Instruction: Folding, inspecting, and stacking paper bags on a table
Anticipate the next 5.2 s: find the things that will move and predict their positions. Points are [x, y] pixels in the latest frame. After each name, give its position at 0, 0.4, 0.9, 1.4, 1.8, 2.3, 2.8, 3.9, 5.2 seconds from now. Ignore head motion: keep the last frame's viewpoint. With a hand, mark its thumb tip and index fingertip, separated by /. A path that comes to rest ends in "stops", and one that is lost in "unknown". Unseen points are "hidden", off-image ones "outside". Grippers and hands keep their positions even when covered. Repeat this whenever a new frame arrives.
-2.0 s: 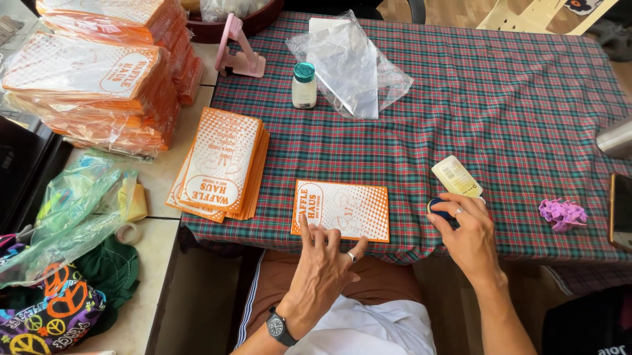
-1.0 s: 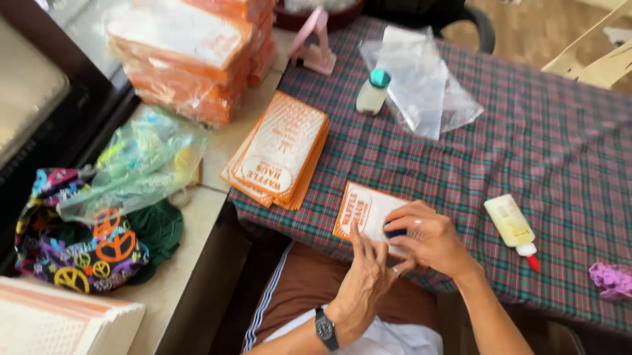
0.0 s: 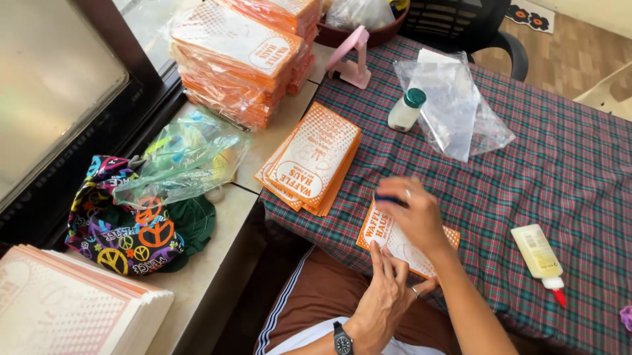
round blue lid: [390, 199] [404, 184] [503, 224] [508, 229] [508, 226] stops
orange and white paper bag: [407, 240] [404, 241] [411, 241] [380, 149] [317, 138] hidden hidden hidden hidden
stack of orange and white paper bags: [312, 158] [312, 158] [312, 158] [312, 158] [312, 158] [330, 155] [324, 151] [344, 150] [356, 190]
left hand: [417, 293]/[444, 275] [414, 289]/[439, 276] [413, 284]/[441, 278] [351, 150]/[350, 135] [305, 132]/[286, 137] [342, 151]/[307, 125] [339, 153]/[307, 149] [338, 170]/[334, 160] [346, 172]/[328, 149]
right hand: [376, 206]/[379, 194] [392, 185]/[393, 178] [494, 223]/[499, 216] [492, 226]/[501, 219] [482, 213]/[493, 198] [360, 166]/[352, 166] [349, 150]/[354, 158] [339, 185]/[340, 167] [364, 223]/[389, 150]

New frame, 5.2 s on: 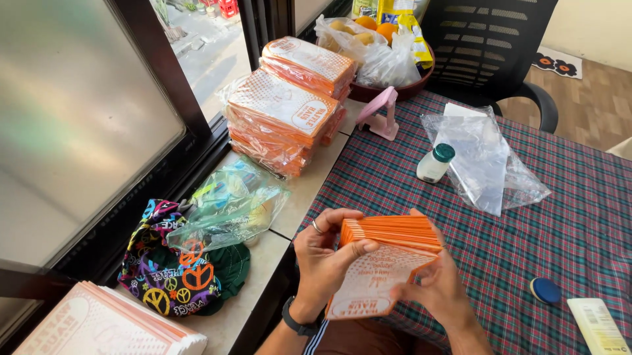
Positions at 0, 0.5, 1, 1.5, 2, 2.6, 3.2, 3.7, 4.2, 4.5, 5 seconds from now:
stack of orange and white paper bags: [385, 261] [398, 235] [406, 243] [433, 317] outside outside outside outside [536, 298] [455, 216] [419, 213]
left hand: [375, 242]/[358, 218] [363, 273]/[348, 195] [378, 248]/[360, 222] [376, 286]/[393, 267] [391, 301]/[410, 278] [419, 316]/[433, 299] [438, 327]/[454, 310] [437, 332]/[452, 312] [416, 275]/[395, 252] [346, 218]/[305, 189] [332, 206]/[335, 204]
right hand: [391, 290]/[415, 214] [389, 257]/[394, 232] [386, 266]/[403, 239] [433, 300]/[433, 262] [460, 310]/[474, 269] [500, 347]/[491, 326] outside/[514, 344] outside/[508, 349] [440, 302]/[462, 255] [402, 230]/[395, 188] [384, 224]/[387, 207]

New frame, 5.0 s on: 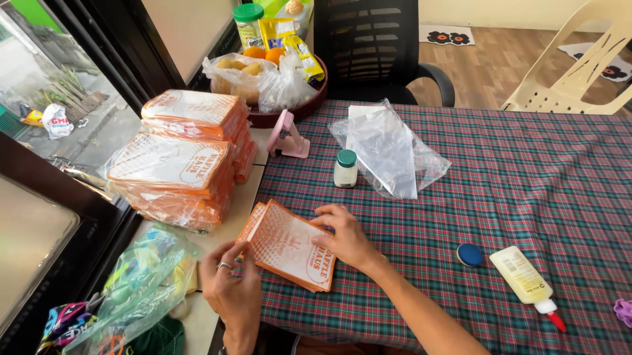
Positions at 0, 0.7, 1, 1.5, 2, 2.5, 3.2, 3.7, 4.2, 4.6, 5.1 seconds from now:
stack of orange and white paper bags: [289, 245] [310, 250] stops
small bunch of folded paper bags: hidden [408, 312] [419, 332] [401, 311] [428, 305] [628, 318] [413, 298] [263, 259] [420, 285] [410, 294] [402, 291]
folded orange and white paper bag: hidden hidden hidden hidden [317, 299] [420, 296] hidden hidden hidden hidden hidden
left hand: [245, 246]/[246, 244] [353, 282]/[352, 244] [373, 303]/[382, 271] [356, 287]/[361, 284] [271, 279]/[272, 275] [392, 276]/[380, 284] [354, 274]/[362, 274] [207, 270]/[212, 278] [374, 256]/[380, 257] [341, 288]/[371, 277] [246, 243]/[228, 234]
right hand: [313, 240]/[311, 223] [420, 292]/[405, 277] [422, 308]/[406, 293] [440, 295]/[444, 274] [478, 287]/[486, 274] outside [473, 274]/[479, 258] [450, 296]/[439, 300] [465, 275]/[464, 258] [452, 285]/[440, 268] [422, 295]/[415, 271]

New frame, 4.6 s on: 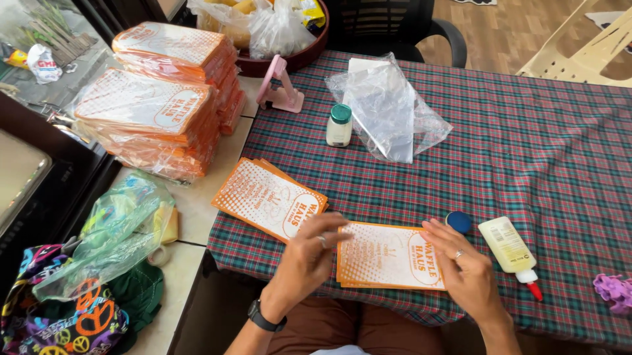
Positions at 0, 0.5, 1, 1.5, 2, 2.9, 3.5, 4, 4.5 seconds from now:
small bunch of folded paper bags: hidden [258, 201] [310, 243] [362, 277] [298, 255] [373, 277] [243, 248] [389, 272] [259, 248]
left hand: [320, 246]/[350, 237] [226, 197]/[207, 186] [240, 220]/[252, 217] [308, 244]/[302, 261] [258, 232]/[259, 242] [322, 247]/[328, 249] [183, 238]/[187, 224] [334, 236]/[340, 236] [205, 231]/[209, 217]
right hand: [434, 250]/[423, 232] [402, 257]/[397, 234] [371, 267]/[349, 249] [409, 248]/[411, 230] [452, 238]/[462, 228] [423, 260]/[429, 244] [435, 257]/[427, 252] [439, 255]/[443, 241] [442, 261]/[430, 259]

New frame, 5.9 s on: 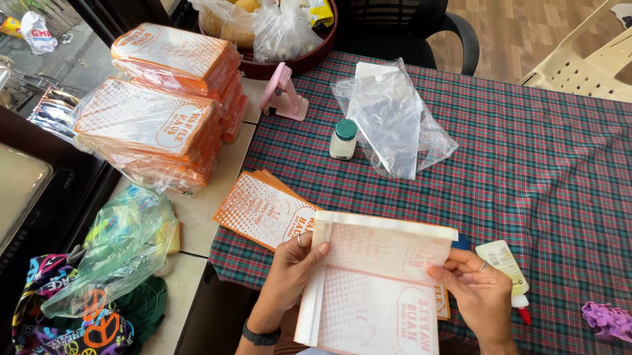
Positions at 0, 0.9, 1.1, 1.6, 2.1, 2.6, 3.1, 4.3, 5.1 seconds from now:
small bunch of folded paper bags: [375, 284] [371, 280] [365, 281] [296, 260] [326, 265] [350, 264] [414, 272] [392, 266] [392, 266]
left hand: [327, 247]/[331, 252] [323, 245]/[328, 250] [309, 242]/[316, 240] [242, 236]/[246, 235] [302, 233]/[302, 244] [297, 221]/[293, 234] [368, 237]/[389, 240] [373, 281]/[368, 242] [379, 323]/[371, 243]
right hand: [431, 271]/[436, 253] [428, 269]/[434, 256] [440, 267]/[448, 253] [453, 271]/[443, 268] [465, 262]/[476, 249] [462, 262]/[449, 251] [477, 270]/[462, 261] [386, 294]/[389, 251] [389, 309]/[392, 292]

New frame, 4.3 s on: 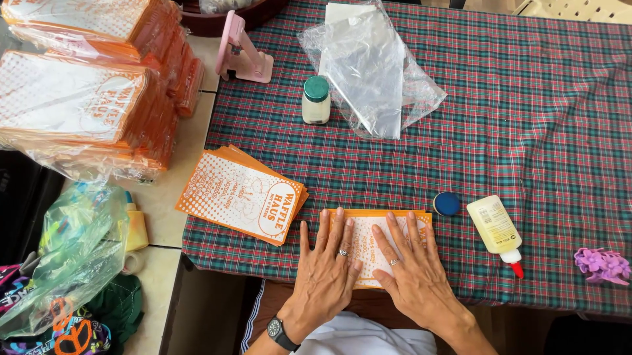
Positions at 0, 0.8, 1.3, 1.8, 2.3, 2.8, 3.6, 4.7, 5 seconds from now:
left hand: [360, 261]/[351, 219] [370, 298]/[355, 221] [360, 306]/[365, 205] [346, 284]/[369, 196] [385, 299]/[360, 200] [363, 255]/[349, 212] [380, 292]/[342, 211] [190, 227]/[228, 182] [203, 225]/[210, 215]
right hand: [375, 272]/[374, 228] [379, 288]/[380, 272] [398, 298]/[371, 216] [399, 283]/[372, 212] [381, 302]/[383, 209] [373, 255]/[373, 216] [374, 257]/[384, 210] [395, 276]/[414, 218] [364, 255]/[363, 216]

